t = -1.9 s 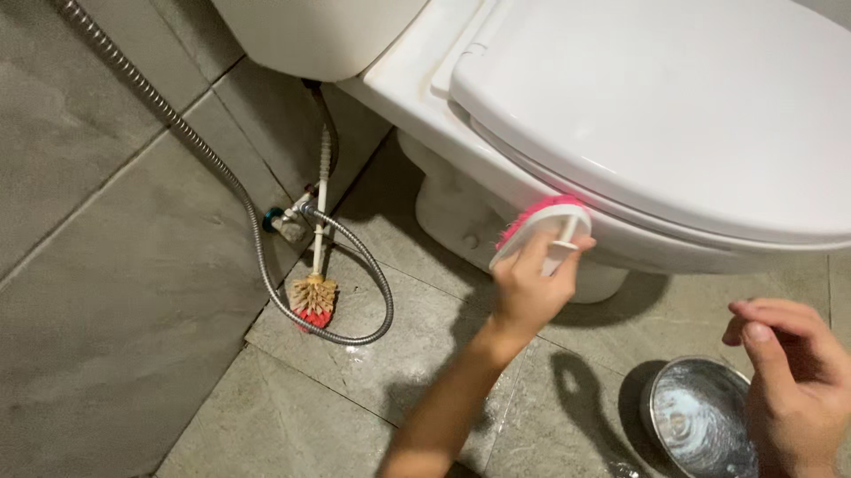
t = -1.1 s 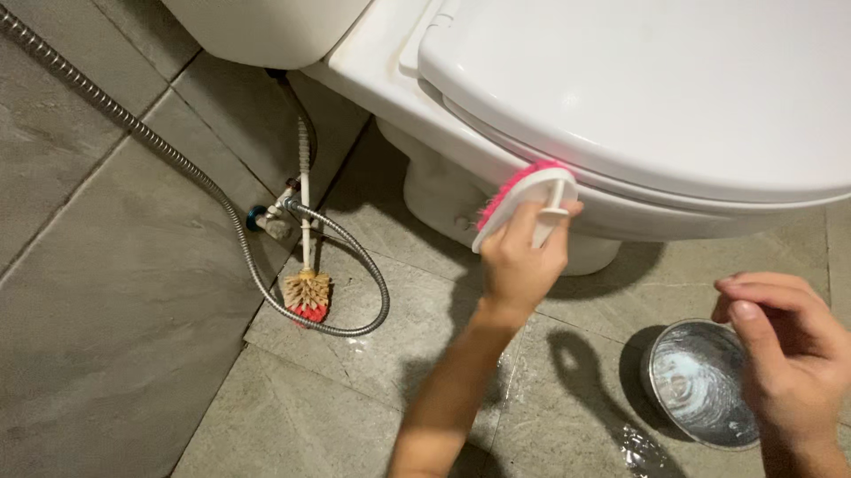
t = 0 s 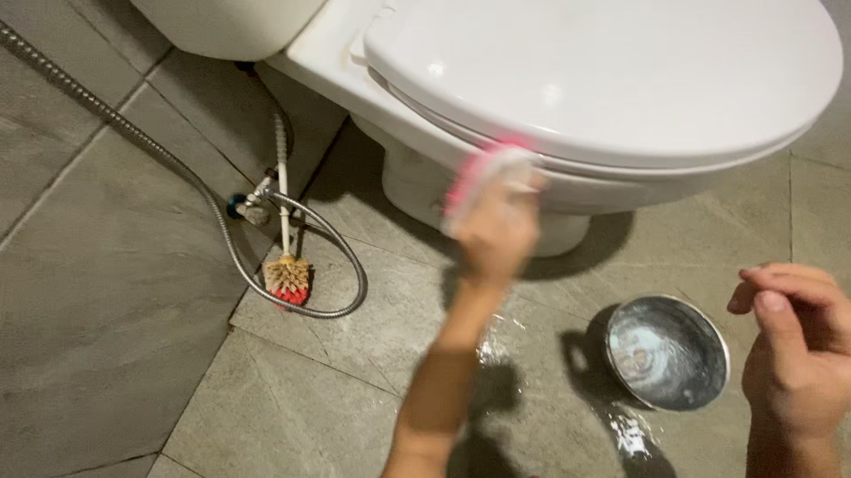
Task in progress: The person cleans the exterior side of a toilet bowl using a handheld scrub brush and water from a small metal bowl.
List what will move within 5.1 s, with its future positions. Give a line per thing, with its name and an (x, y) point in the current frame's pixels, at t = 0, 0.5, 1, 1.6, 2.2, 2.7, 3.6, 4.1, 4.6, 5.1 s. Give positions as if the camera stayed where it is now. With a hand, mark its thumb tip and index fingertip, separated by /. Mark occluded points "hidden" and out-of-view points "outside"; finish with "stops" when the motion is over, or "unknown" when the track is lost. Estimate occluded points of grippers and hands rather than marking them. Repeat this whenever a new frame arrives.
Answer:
white scrub brush with pink pad: (489, 182) (529, 189) (588, 207) (286, 94) (295, 87) (301, 78) (330, 97) (391, 126) (386, 143) (360, 138)
left hand: (523, 177)/(521, 170) (568, 184)/(557, 181) (635, 210)/(627, 211) (299, 65)/(288, 78) (310, 83)/(305, 83) (315, 63)/(306, 67) (346, 77)/(326, 71) (416, 115)/(399, 110) (414, 128)/(403, 123) (365, 116)/(357, 117)
right hand: (764, 298)/(761, 297) (815, 312)/(807, 313) (804, 305)/(799, 303) (732, 272)/(720, 265) (710, 265)/(701, 265) (472, 230)/(468, 189) (464, 297)/(466, 248) (572, 318)/(592, 265) (592, 294)/(610, 249) (584, 290)/(597, 243)

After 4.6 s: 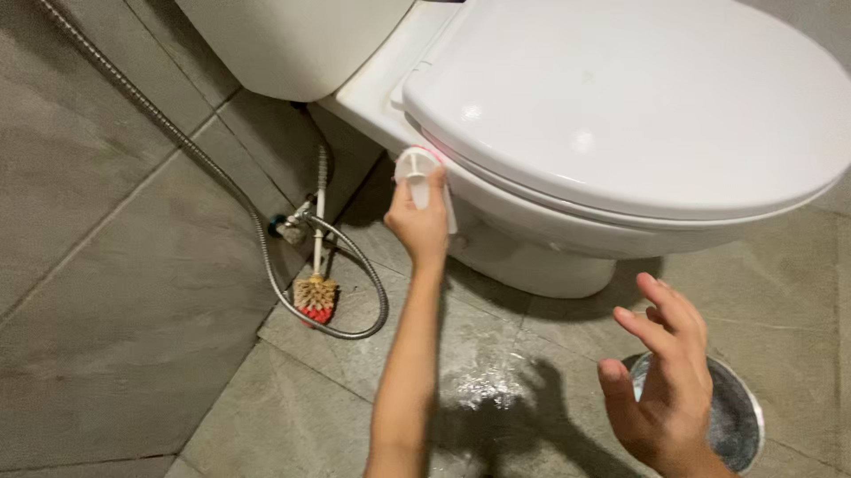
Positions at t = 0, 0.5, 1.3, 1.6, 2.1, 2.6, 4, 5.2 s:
white scrub brush with pink pad: (424, 183) (401, 176) (504, 214) (434, 157) (376, 129) (412, 158) (558, 257) (539, 230)
left hand: (451, 172)/(441, 166) (408, 157)/(401, 156) (529, 210)/(524, 208) (442, 157)/(446, 144) (399, 114)/(391, 114) (431, 147)/(418, 135) (587, 265)/(586, 257) (564, 229)/(583, 221)
right hand: (602, 352)/(624, 310) (596, 347)/(612, 302) (587, 347)/(607, 303) (589, 361)/(610, 313) (614, 370)/(638, 321) (638, 387)/(663, 332) (732, 387)/(763, 339) (694, 367)/(726, 323)

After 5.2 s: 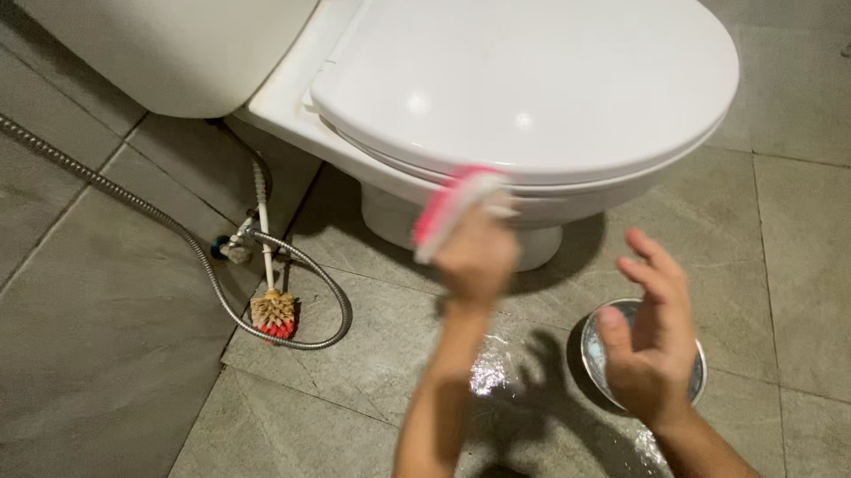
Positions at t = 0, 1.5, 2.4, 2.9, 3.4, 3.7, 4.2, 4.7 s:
white scrub brush with pink pad: (460, 208) (525, 233) (412, 194) (403, 186) (446, 222) (426, 210) (337, 181) (436, 208)
left hand: (483, 203)/(498, 193) (566, 227)/(563, 224) (437, 187)/(431, 184) (428, 175)/(421, 176) (472, 212)/(457, 204) (437, 200)/(429, 199) (353, 165)/(343, 164) (466, 191)/(460, 188)
right hand: (607, 308)/(625, 263) (626, 325)/(647, 277) (605, 318)/(621, 270) (600, 309)/(617, 258) (629, 309)/(655, 266) (611, 318)/(636, 273) (628, 320)/(656, 273) (652, 318)/(687, 269)

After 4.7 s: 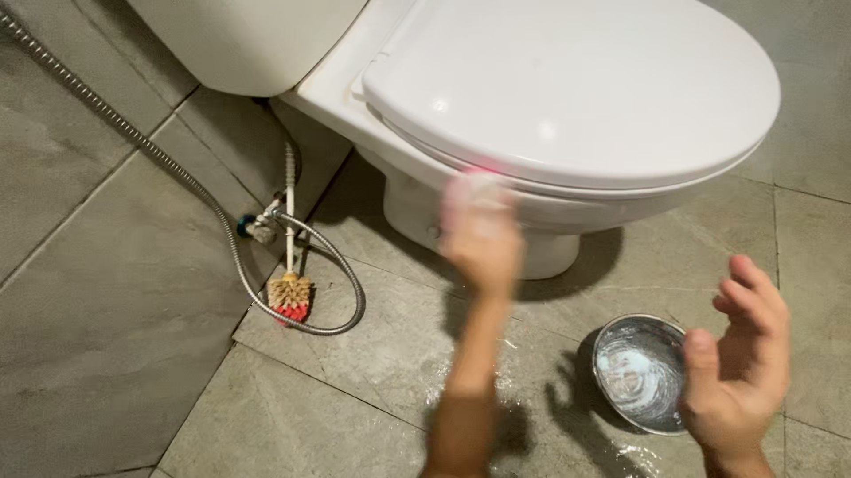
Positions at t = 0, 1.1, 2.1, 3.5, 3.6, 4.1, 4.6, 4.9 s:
white scrub brush with pink pad: (476, 202) (600, 229) (745, 195) (693, 220) (750, 198) (593, 218) (677, 211) (643, 222)
left hand: (507, 187)/(502, 184) (589, 251)/(589, 242) (485, 240)/(477, 213) (539, 254)/(547, 241) (529, 260)/(537, 246) (519, 304)/(526, 294) (432, 271)/(446, 258) (448, 278)/(461, 267)
right hand: (692, 322)/(731, 277) (588, 276)/(618, 250) (739, 192)/(761, 181) (687, 229)/(709, 222) (750, 196)/(765, 187) (572, 235)/(584, 211) (651, 217)/(667, 215) (627, 232)/(651, 208)

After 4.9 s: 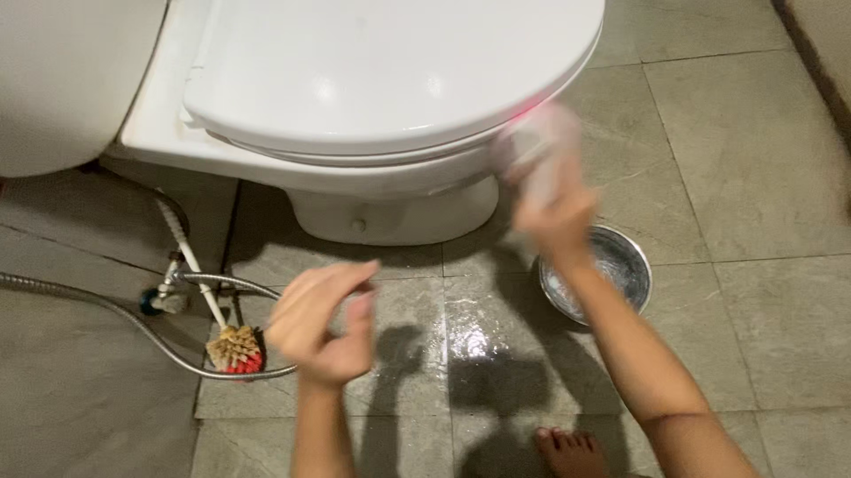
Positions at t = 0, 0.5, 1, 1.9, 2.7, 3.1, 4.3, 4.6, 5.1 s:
white scrub brush with pink pad: (536, 150) (583, 134) (582, 123) (592, 115) (623, 95) (618, 119) (484, 187) (536, 163) (533, 167)
left hand: (359, 281)/(370, 263) (395, 267)/(401, 253) (411, 253)/(416, 239) (406, 247)/(414, 234) (393, 270)/(394, 258) (404, 271)/(409, 259) (402, 291)/(400, 268) (357, 297)/(371, 275) (356, 284)/(368, 269)
right hand: (525, 165)/(538, 134) (580, 135)/(589, 129) (585, 116)/(588, 108) (606, 114)/(603, 106) (623, 86)/(629, 77) (593, 136)/(601, 121) (485, 219)/(468, 215) (534, 186)/(531, 170) (554, 173)/(552, 186)

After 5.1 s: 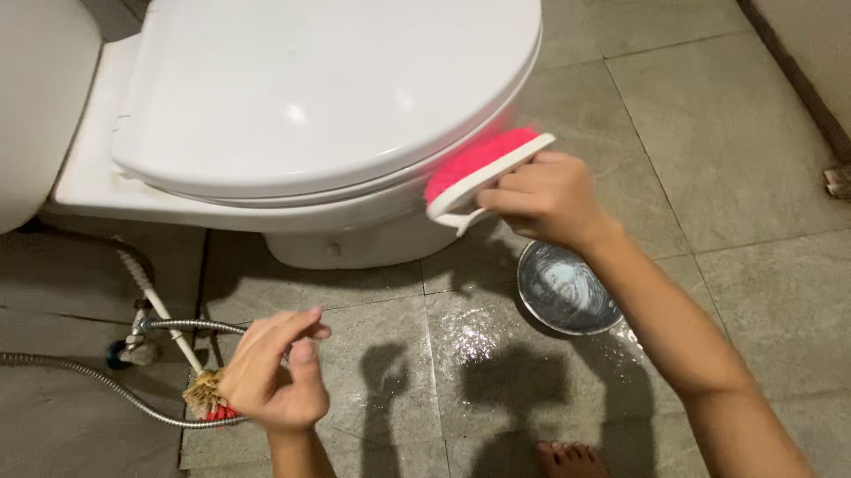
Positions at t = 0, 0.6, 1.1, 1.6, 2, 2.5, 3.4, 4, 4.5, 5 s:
white scrub brush with pink pad: (485, 174) (561, 115) (499, 176) (487, 183) (521, 149) (480, 188) (376, 196) (445, 136) (210, 160) (265, 154)
left hand: (300, 323)/(315, 304) (370, 291)/(374, 277) (372, 281)/(379, 265) (371, 286)/(376, 265) (375, 284)/(389, 263) (255, 338)/(280, 301) (180, 381)/(205, 333) (109, 396)/(142, 345) outside/(21, 397) outside/(13, 392)
right hand: (508, 178)/(506, 192) (557, 120)/(544, 137) (509, 203)/(495, 213) (513, 206)/(499, 214) (522, 153)/(521, 170) (479, 224)/(466, 212) (361, 221)/(350, 217) (466, 167)/(447, 177) (223, 206)/(215, 197) (273, 186)/(265, 171)

